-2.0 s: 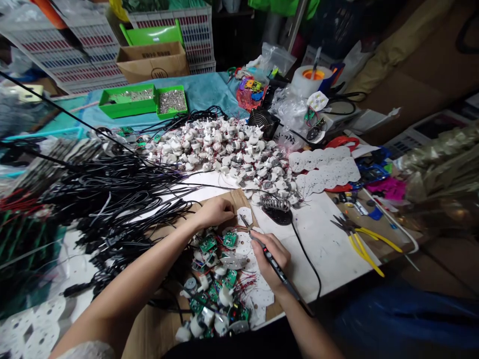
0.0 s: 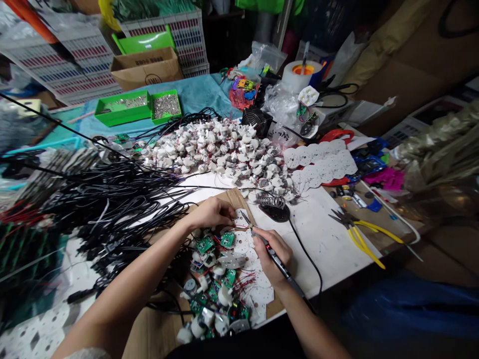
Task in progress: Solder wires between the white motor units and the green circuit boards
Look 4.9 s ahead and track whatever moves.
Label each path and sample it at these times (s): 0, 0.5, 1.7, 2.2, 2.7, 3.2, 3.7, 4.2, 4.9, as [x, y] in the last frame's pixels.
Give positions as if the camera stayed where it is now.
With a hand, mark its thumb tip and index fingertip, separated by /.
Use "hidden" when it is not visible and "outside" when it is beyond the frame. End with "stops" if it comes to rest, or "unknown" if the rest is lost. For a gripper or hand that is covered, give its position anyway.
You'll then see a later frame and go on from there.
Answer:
soldering iron: [275, 259] [276, 259] [276, 260] [273, 260] [275, 258] [279, 258] [285, 258] stops
left hand: [233, 224]/[233, 219] [231, 216]/[230, 219] [229, 214]/[231, 217] [229, 215]/[231, 217] [229, 215]/[231, 218] [222, 192]/[223, 192] [241, 179]/[241, 178] [227, 184]/[222, 185] [231, 217]/[231, 222]
right hand: [258, 238]/[253, 229] [258, 238]/[253, 230] [257, 238]/[251, 230] [254, 238]/[248, 231] [257, 237]/[251, 230] [262, 238]/[257, 230] [270, 238]/[263, 229] stops

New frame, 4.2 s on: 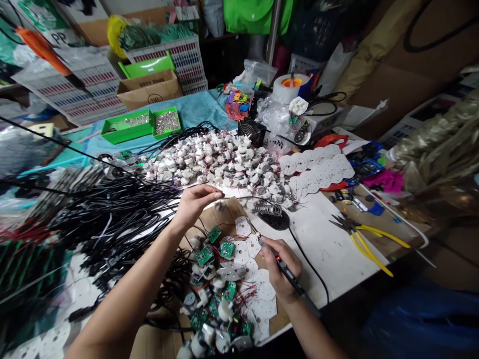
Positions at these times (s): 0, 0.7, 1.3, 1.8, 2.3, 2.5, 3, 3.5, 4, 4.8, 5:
soldering iron: [284, 269] [283, 269] [278, 268] [277, 267] [273, 270] [277, 267] [275, 268] [273, 274] [306, 262] [313, 216] [309, 230]
left hand: [223, 195]/[219, 196] [230, 227]/[230, 232] [231, 228]/[231, 233] [231, 229]/[231, 233] [230, 228]/[231, 233] [230, 228]/[231, 232] [228, 229]/[230, 232] [229, 229]/[230, 232] [228, 229]/[230, 232] [203, 244]/[203, 232] [158, 307]/[157, 309]
right hand: [268, 248]/[261, 239] [266, 248]/[259, 240] [261, 248]/[255, 243] [259, 247]/[253, 243] [258, 250]/[251, 243] [260, 248]/[253, 242] [259, 250]/[252, 244] [256, 252]/[249, 246] [298, 247]/[289, 240] [290, 203]/[287, 207] [280, 229]/[284, 211]

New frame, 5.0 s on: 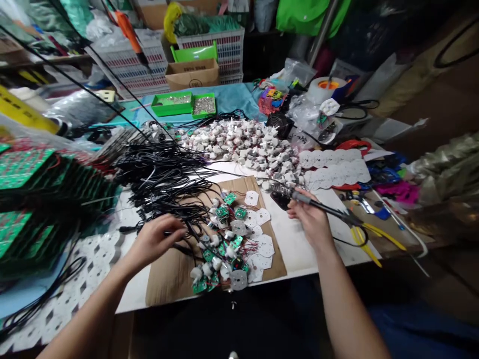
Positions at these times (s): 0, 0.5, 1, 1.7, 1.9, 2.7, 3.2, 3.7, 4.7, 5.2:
soldering iron: [314, 204] [310, 196] stops
flat cardboard sheet: [219, 237] [219, 237] [219, 237] [219, 237] [219, 237] [220, 240] [220, 243] [215, 254] [187, 282] outside
bunch of wired motor, board and cord assemblies: [221, 243] [221, 243] [221, 243] [225, 238] [225, 237] [226, 240] [226, 240] [226, 245] [217, 235] outside
left hand: [187, 230]/[184, 233] [203, 290]/[195, 290] [207, 288]/[195, 286] [186, 303]/[183, 313] [183, 309]/[185, 306] [168, 311]/[172, 308] [182, 304]/[188, 300] [166, 311]/[173, 313] [137, 292]/[142, 331] unknown
right hand: [290, 199]/[295, 191] [244, 202]/[245, 204] [179, 215]/[176, 193] [209, 183]/[206, 182] [212, 188]/[207, 190] [217, 186]/[224, 185] [219, 189]/[224, 190] [218, 194]/[220, 191] [197, 171]/[209, 163] outside

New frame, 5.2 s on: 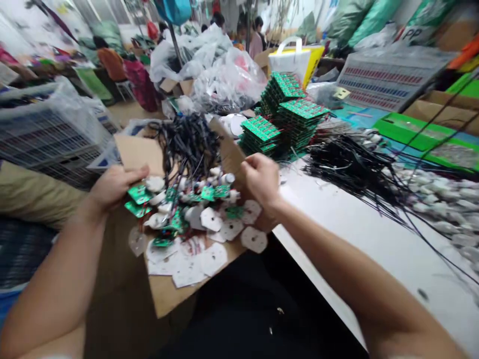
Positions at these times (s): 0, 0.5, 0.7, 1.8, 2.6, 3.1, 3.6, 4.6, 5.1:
flat cardboard sheet: [193, 214] [189, 238] [198, 230] [188, 213] [258, 238] [338, 268] [348, 248] [344, 241] [344, 241]
bunch of wired motor, board and cord assemblies: [191, 204] [191, 231] [198, 223] [209, 209] [209, 209] [209, 209] [209, 209] hidden hidden
green circuit board panel with red wires: [287, 85] [287, 85] [287, 85] [287, 85] [287, 85] [287, 85] [287, 85] [314, 72] [362, 246]
right hand: [244, 164]/[242, 165] [219, 204]/[218, 206] [225, 200]/[224, 202] [240, 232]/[236, 233] [292, 261]/[286, 254] [372, 297]/[383, 284] [364, 260]/[369, 248] [368, 261]/[372, 251] [402, 272]/[412, 268]

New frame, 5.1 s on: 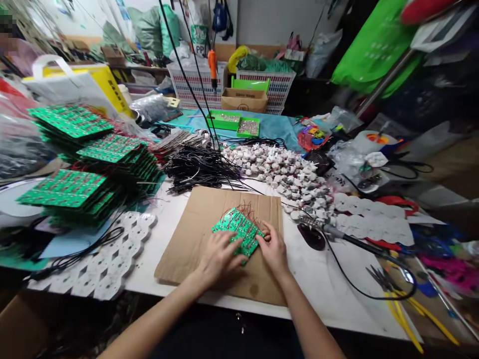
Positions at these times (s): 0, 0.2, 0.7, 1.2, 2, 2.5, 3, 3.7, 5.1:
soldering iron: [361, 243] [361, 243] [361, 243] [361, 243] [361, 243] [362, 242] [365, 250] [259, 268] [267, 288]
green circuit board panel with red wires: [239, 230] [248, 234] [247, 232] [246, 231] [253, 232] stops
black power cord with plug: hidden hidden [197, 183] [190, 188] [187, 218] [187, 222] [186, 228] [187, 228] [181, 226]
left hand: [246, 256]/[243, 240] [219, 244]/[221, 230] [210, 190]/[213, 188] [191, 190]/[199, 189] [231, 239]/[232, 240] [234, 241]/[232, 245] [236, 249]/[231, 251] [238, 249]/[233, 251] [227, 245]/[225, 250]
right hand: [259, 234]/[263, 223] [269, 228]/[271, 222] [266, 232]/[267, 226] [266, 231]/[264, 230] [313, 243]/[317, 243] [340, 224]/[335, 221] [351, 236]/[343, 233] [243, 247]/[243, 237] [252, 276]/[247, 265]

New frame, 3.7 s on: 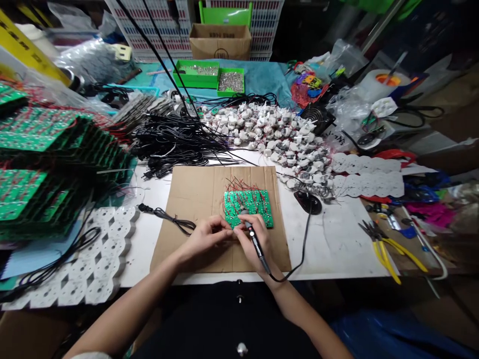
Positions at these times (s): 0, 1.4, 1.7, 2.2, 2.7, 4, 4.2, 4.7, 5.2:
soldering iron: [257, 247] [268, 266] [267, 265] [266, 269] [268, 265] [265, 267] [271, 265] stops
left hand: [233, 231]/[228, 232] [222, 226]/[219, 231] stops
right hand: [239, 227]/[237, 218] [251, 253]/[245, 244] [250, 253]/[243, 244] [248, 254]/[243, 246] [251, 251]/[245, 243] [248, 252]/[242, 244] [253, 250]/[247, 241] stops

